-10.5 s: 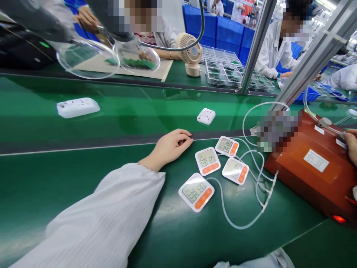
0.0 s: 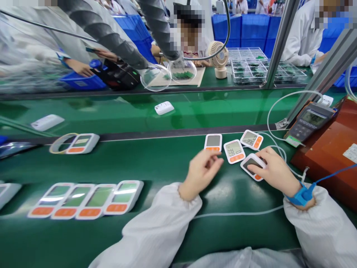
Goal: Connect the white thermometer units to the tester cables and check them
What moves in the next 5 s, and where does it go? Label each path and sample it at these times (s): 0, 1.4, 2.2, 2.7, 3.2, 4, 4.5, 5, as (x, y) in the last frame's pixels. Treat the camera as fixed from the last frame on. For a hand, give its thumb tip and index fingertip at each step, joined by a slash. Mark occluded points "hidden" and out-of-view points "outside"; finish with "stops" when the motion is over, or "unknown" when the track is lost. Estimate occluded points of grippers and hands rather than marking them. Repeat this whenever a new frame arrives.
white thermometer with orange buttons: (254, 166) (199, 141) stops
white thermometer with orange buttons: (234, 151) (235, 151) (211, 150) (181, 139) (181, 140) (181, 140) (181, 140) (182, 147)
white thermometer with orange buttons: (252, 139) (252, 139) (252, 139) (249, 142) (227, 169) (199, 147) (165, 140) (162, 145)
branching translucent tester tubing: (282, 158) (282, 158) (236, 162) (250, 163) (250, 163) (247, 159) (237, 177) (236, 176)
left hand: (223, 162)/(222, 154) (208, 151)/(205, 145) (214, 157)/(215, 148) (175, 140)/(179, 143) (230, 171)/(235, 156) (208, 155)/(207, 146) (164, 140)/(162, 137) (188, 158)/(186, 140)
right hand: (248, 166)/(250, 162) (232, 160)/(238, 141) (235, 163)/(235, 161) (244, 147)/(253, 133) (232, 159)/(231, 152) (245, 162)/(244, 157) (241, 180)/(241, 180) (239, 179)/(240, 179)

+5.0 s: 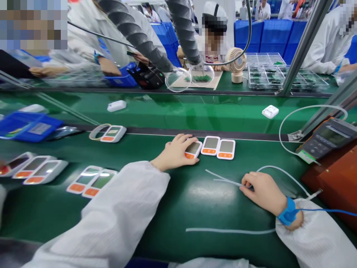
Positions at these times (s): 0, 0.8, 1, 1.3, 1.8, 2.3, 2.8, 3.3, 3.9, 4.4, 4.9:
white thermometer with orange buttons: (226, 149) (226, 149) (228, 146) (226, 136) (216, 107) (204, 107) stops
white thermometer with orange buttons: (210, 145) (210, 145) (210, 144) (207, 134) (203, 107) (193, 107) stops
white thermometer with orange buttons: (193, 149) (209, 108) (186, 105) stops
white thermometer with orange buttons: (176, 146) (197, 108) (175, 105) stops
white thermometer with orange buttons: (102, 182) (102, 182) (102, 182) (102, 182) (123, 184) (141, 185) (207, 166) (238, 165) stops
branching translucent tester tubing: (241, 185) (238, 185) (238, 185) (238, 185) (238, 186) (240, 185) (238, 181) (250, 174) (250, 176) stops
left hand: (197, 159)/(198, 142) (221, 117)/(213, 111) (236, 151)/(227, 136) (230, 145)/(226, 131) (223, 115)/(217, 108) (155, 182)/(141, 169) (210, 166)/(212, 151) (239, 160)/(246, 154) (242, 161)/(250, 156) (243, 163)/(251, 157) (245, 167)/(253, 157)
right hand: (244, 188)/(245, 189) (241, 188)/(242, 188) (241, 188)/(243, 188) (240, 188)/(242, 189) (241, 189)/(242, 189) (241, 189)/(243, 188) (240, 180)/(240, 182) (250, 170)/(247, 172) (249, 170)/(248, 175) (251, 170)/(250, 178) (251, 173)/(252, 180)

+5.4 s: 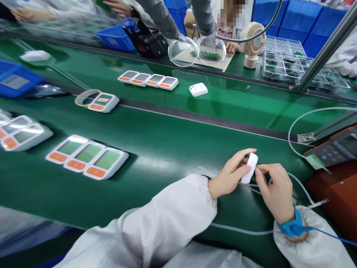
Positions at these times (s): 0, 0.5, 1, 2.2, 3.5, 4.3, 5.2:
white thermometer with orange buttons: (249, 168) (254, 161) (257, 162) (256, 162) (256, 162) (262, 160) (267, 143)
branching translucent tester tubing: (257, 177) (255, 189) (255, 189) (255, 189) (255, 189) (255, 189) (235, 184)
left hand: (253, 165)/(257, 151) (255, 164)/(251, 144) (257, 174)/(254, 145) (259, 173)/(254, 146) (259, 172)/(254, 147) (258, 174)/(251, 144) (158, 149)/(145, 140)
right hand: (258, 169)/(257, 171) (258, 169)/(258, 156) (266, 167)/(264, 153) (261, 168)/(262, 152) (261, 168)/(262, 152) (267, 164)/(270, 150) (237, 183)/(234, 183)

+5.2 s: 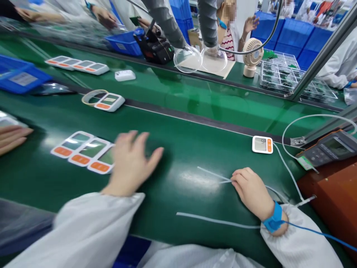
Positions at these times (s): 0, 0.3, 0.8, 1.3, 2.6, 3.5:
white thermometer with orange buttons: (104, 159) (125, 156) (238, 162) (236, 168) stops
branching translucent tester tubing: (231, 180) (234, 175) (247, 169) (242, 170) stops
left hand: (160, 148)/(147, 139) (145, 157)/(130, 148) (237, 153)/(242, 145) (242, 159)/(248, 156) (245, 161)/(251, 156) (240, 164)/(245, 153)
right hand: (233, 182)/(231, 182) (241, 176)/(233, 173) (251, 167)/(251, 168) (248, 170)/(247, 171) (247, 171)/(247, 176) (248, 172)/(247, 172)

